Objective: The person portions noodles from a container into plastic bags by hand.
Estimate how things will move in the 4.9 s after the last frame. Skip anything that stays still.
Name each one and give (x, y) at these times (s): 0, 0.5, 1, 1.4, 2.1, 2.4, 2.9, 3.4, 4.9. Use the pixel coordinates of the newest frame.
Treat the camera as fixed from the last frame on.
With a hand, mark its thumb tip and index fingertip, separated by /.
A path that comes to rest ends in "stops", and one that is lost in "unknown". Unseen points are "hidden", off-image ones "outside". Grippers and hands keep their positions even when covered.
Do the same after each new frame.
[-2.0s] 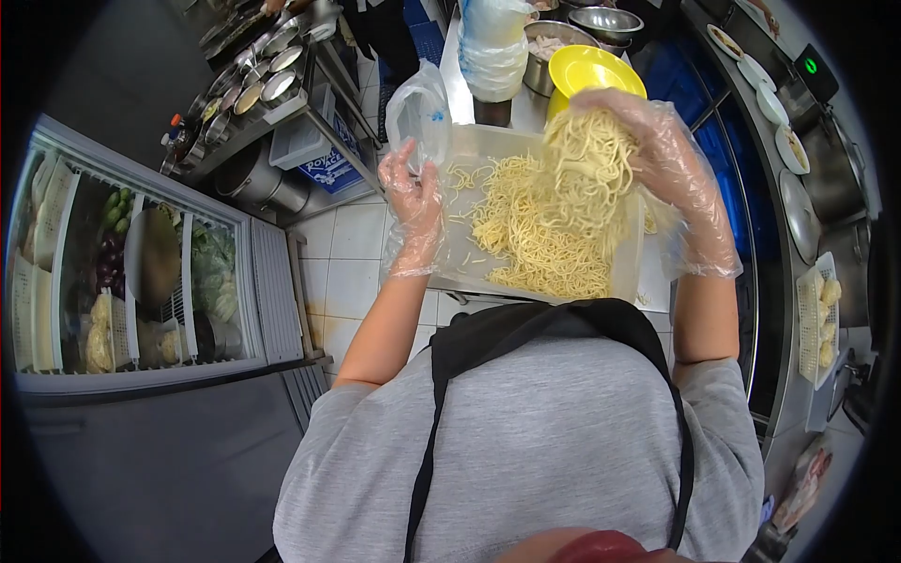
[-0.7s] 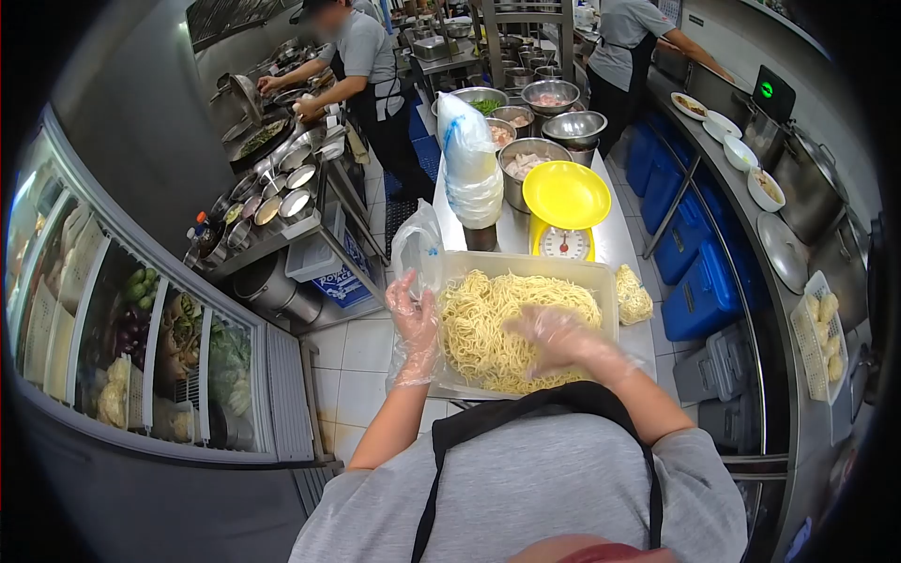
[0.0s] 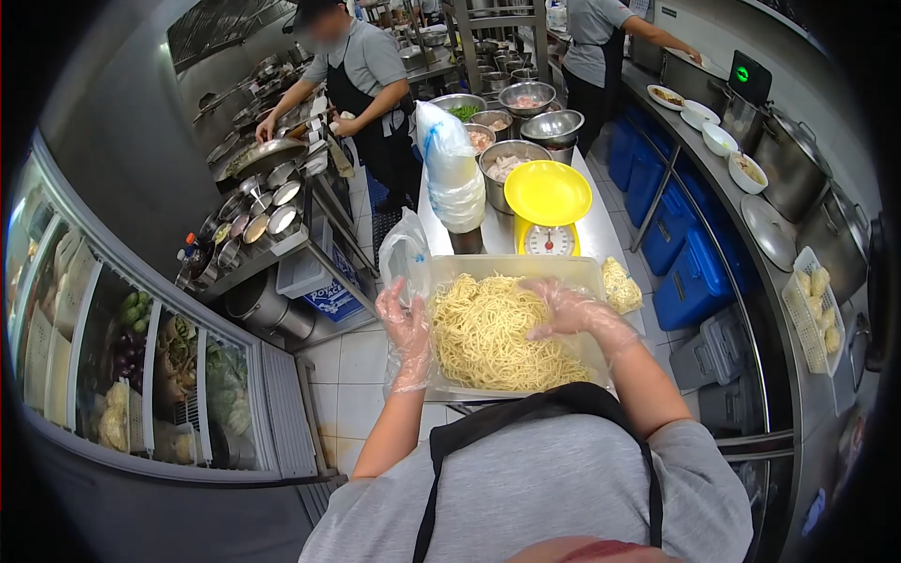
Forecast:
clear plastic bag: (404, 255) (403, 255) (502, 250) (502, 255) (493, 281) (477, 265) (473, 231) (479, 270) (455, 278)
left hand: (418, 299)/(402, 282) (419, 296)/(402, 279) (529, 329)/(488, 280) (515, 341)/(493, 289) (516, 355)/(490, 302) (509, 351)/(476, 291) (501, 327)/(464, 261) (498, 343)/(475, 285) (485, 352)/(448, 302)
right hand: (532, 334)/(515, 292) (518, 329)/(506, 289) (524, 310)/(522, 291) (519, 339)/(519, 315) (544, 331)/(545, 302) (524, 358)/(510, 326) (529, 321)/(531, 300) (539, 316)/(536, 293) (548, 340)/(532, 308)

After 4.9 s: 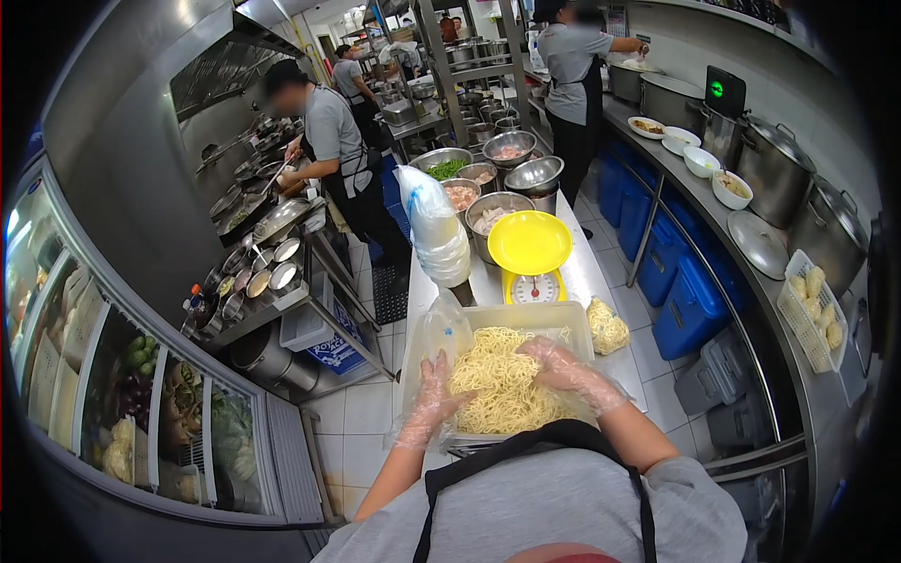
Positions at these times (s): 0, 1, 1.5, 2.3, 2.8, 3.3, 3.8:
clear plastic bag: (443, 331) (449, 325) (443, 315) (449, 333) (488, 346) (500, 331) (453, 345)
portion of yellow noodles: hidden hidden hidden hidden (509, 384) (505, 360) (483, 357)
left hand: (475, 399)/(438, 354) (471, 403)/(443, 347) (463, 380)/(433, 336) (431, 356)/(431, 327) (480, 383)/(509, 347) (490, 377)/(508, 338) (472, 357)/(462, 329)
right hand: (535, 384)/(518, 355) (511, 395)/(499, 371) (529, 337)/(527, 298) (515, 387)/(496, 365) (511, 364)/(505, 344) (492, 341)/(491, 328) (486, 383)/(496, 332)

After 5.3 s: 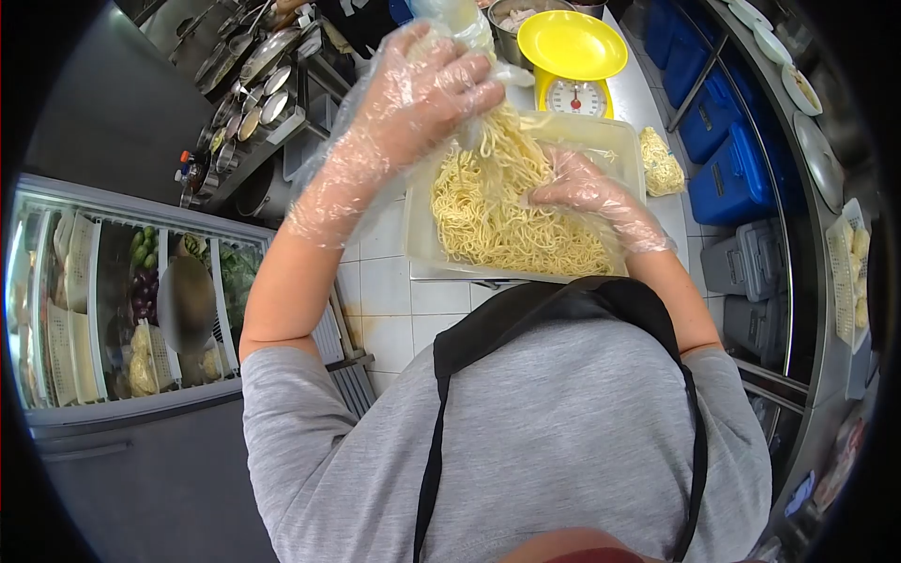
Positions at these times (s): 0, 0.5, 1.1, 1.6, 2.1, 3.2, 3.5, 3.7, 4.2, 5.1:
clear plastic bag: (472, 70) (417, 25) (438, 36) (488, 129) (464, 178) (484, 184) (478, 185) (472, 190) (490, 183) (486, 181)
portion of yellow noodles: (504, 141) (481, 85) (501, 54) (520, 122) (478, 162) (479, 182) (484, 181) (475, 189) (490, 179) (492, 184)
left hand: (464, 97)/(483, 92) outside outside (517, 138)/(491, 79) (467, 169)/(471, 144) (498, 184)/(489, 154) (484, 192)/(475, 162) (463, 194)/(455, 151) (431, 177)/(441, 168) (463, 180)/(466, 139)
right hand: (531, 198)/(516, 154) (568, 199)/(558, 156) (532, 157)/(528, 110) (522, 180)/(533, 110) (485, 162)/(485, 146) (448, 35)/(470, 22) outside (487, 86)/(512, 70) (538, 178)/(520, 142) outside

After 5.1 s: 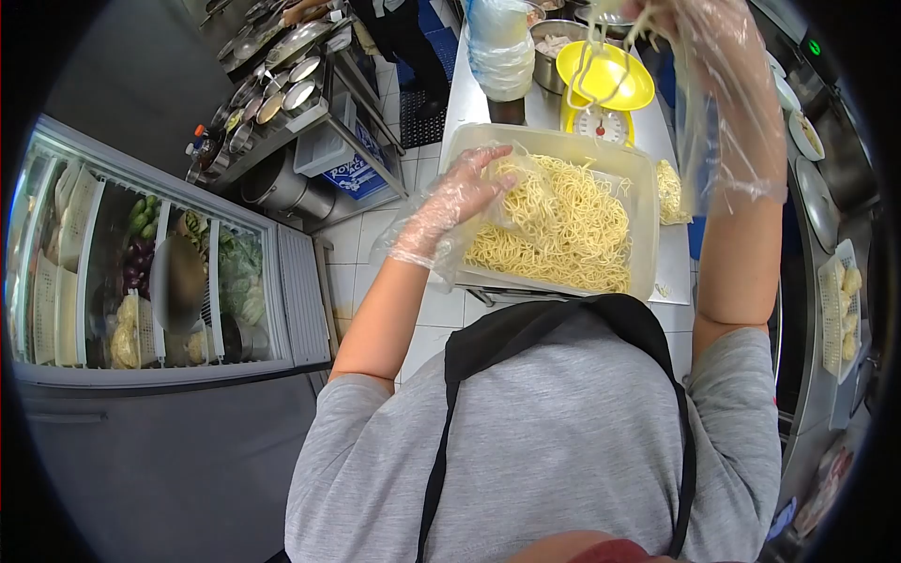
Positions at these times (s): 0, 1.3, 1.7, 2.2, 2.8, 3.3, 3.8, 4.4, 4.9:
clear plastic bag: (518, 190) (533, 182) (602, 67) (635, 68) (634, 65) (630, 64) (622, 96) (563, 167) (535, 133)
portion of yellow noodles: (524, 194) (533, 186) (601, 74) (633, 73) (633, 71) (629, 69) (618, 106) (562, 167) (536, 146)
left hand: (497, 186)/(504, 148) (514, 178)/(511, 126) outside (621, 15)/(624, 15) (625, 3)/outside (623, 12)/outside (616, 43)/(611, 24) (537, 183)/(539, 166) (556, 33)/(560, 49)
right hand: outside (588, 162)/(590, 138) (572, 239)/(574, 204) (579, 240)/(580, 205) (574, 238)/(578, 205) (574, 237)/(578, 208) (577, 236)/(582, 203) (597, 197)/(593, 178) (580, 245)/(581, 220)

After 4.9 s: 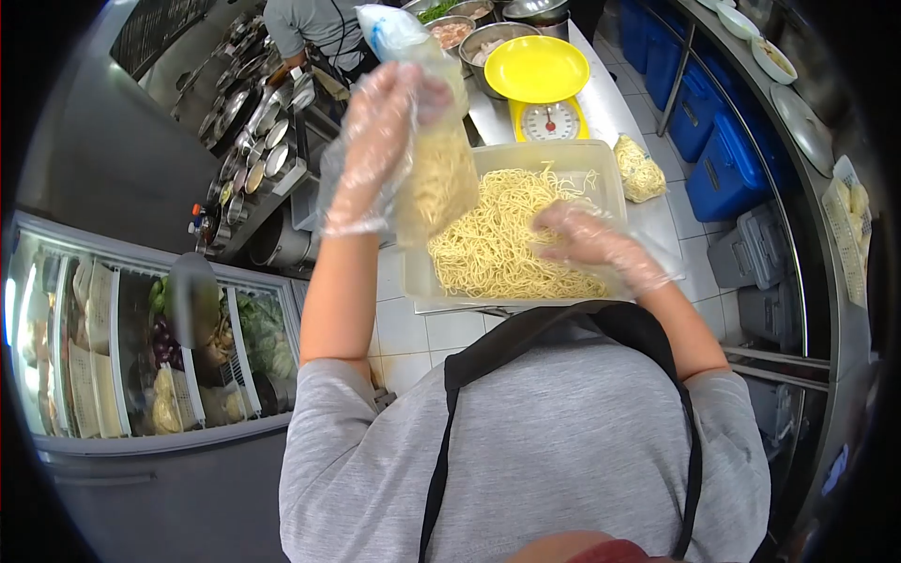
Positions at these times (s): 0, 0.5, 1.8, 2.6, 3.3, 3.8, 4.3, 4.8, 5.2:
clear plastic bag: (436, 169) (534, 53) (510, 187) (478, 221) (504, 217) (503, 218) (491, 224) (520, 75) (540, 55)
portion of yellow noodles: (441, 180) (537, 60) (510, 206) (482, 232) (505, 216) (504, 220) (491, 228) (522, 82) (543, 60)
left hand: (421, 68)/(439, 78) (497, 12)/(500, 17) (488, 97)/(490, 88) (479, 223)/(446, 170) (498, 233)/(476, 182) (507, 209)/(496, 180) (468, 205)/(463, 189) (475, 11)/(478, 14) (497, 29)/(495, 32)
right hand: (542, 251)/(539, 225) (543, 247)/(543, 223) (505, 93)/(486, 72) (467, 199)/(468, 190) (481, 182)/(478, 168) (440, 137)/(444, 134) (558, 160)/(550, 146) (550, 240)/(555, 216) (554, 238)/(557, 219)

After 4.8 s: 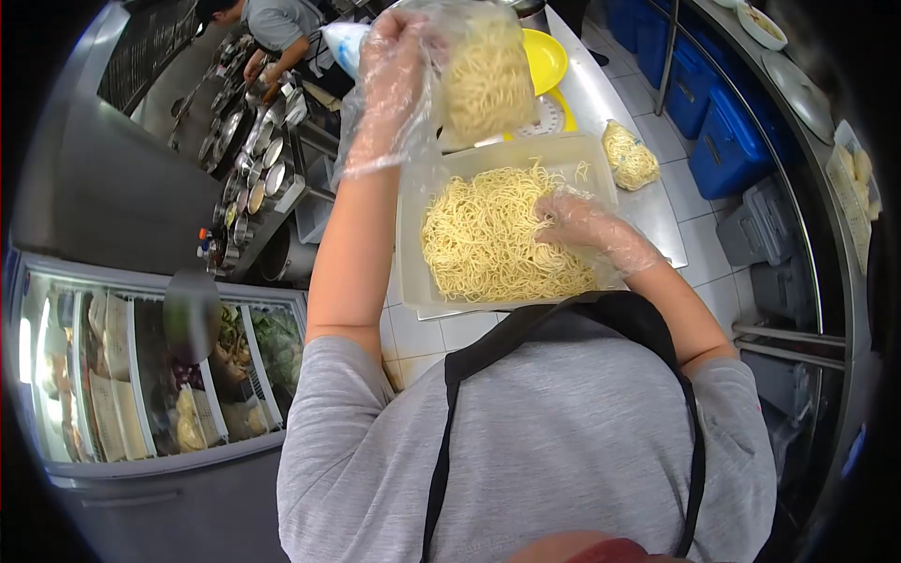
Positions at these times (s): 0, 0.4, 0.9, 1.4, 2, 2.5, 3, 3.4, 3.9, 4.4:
clear plastic bag: (483, 77) (509, 51) (508, 50) (498, 52) (461, 235) (447, 236) (462, 219) (489, 227) (385, 193) (396, 206)
portion of yellow noodles: (486, 84) (513, 56) (512, 55) (501, 56) (460, 243) (452, 245) (465, 229) (489, 235) (391, 202) (401, 208)
left hand: (427, 20)/(430, 22) (461, 30)/(460, 35) (460, 28)/(455, 33) (450, 23)/(448, 25) (436, 195)/(420, 195) (395, 229)/(381, 221) (401, 217)/(384, 217) (445, 233)/(441, 209) (330, 187)/(331, 180) (382, 225)/(375, 217)
right hand: (541, 239)/(544, 214) (545, 237)/(547, 216) (543, 236)/(546, 216) (544, 221)/(546, 199) (522, 241)/(525, 219) (493, 205)/(486, 179) (505, 177)/(491, 157) (494, 180)/(489, 158) (537, 262)/(527, 233) (455, 249)/(439, 222)

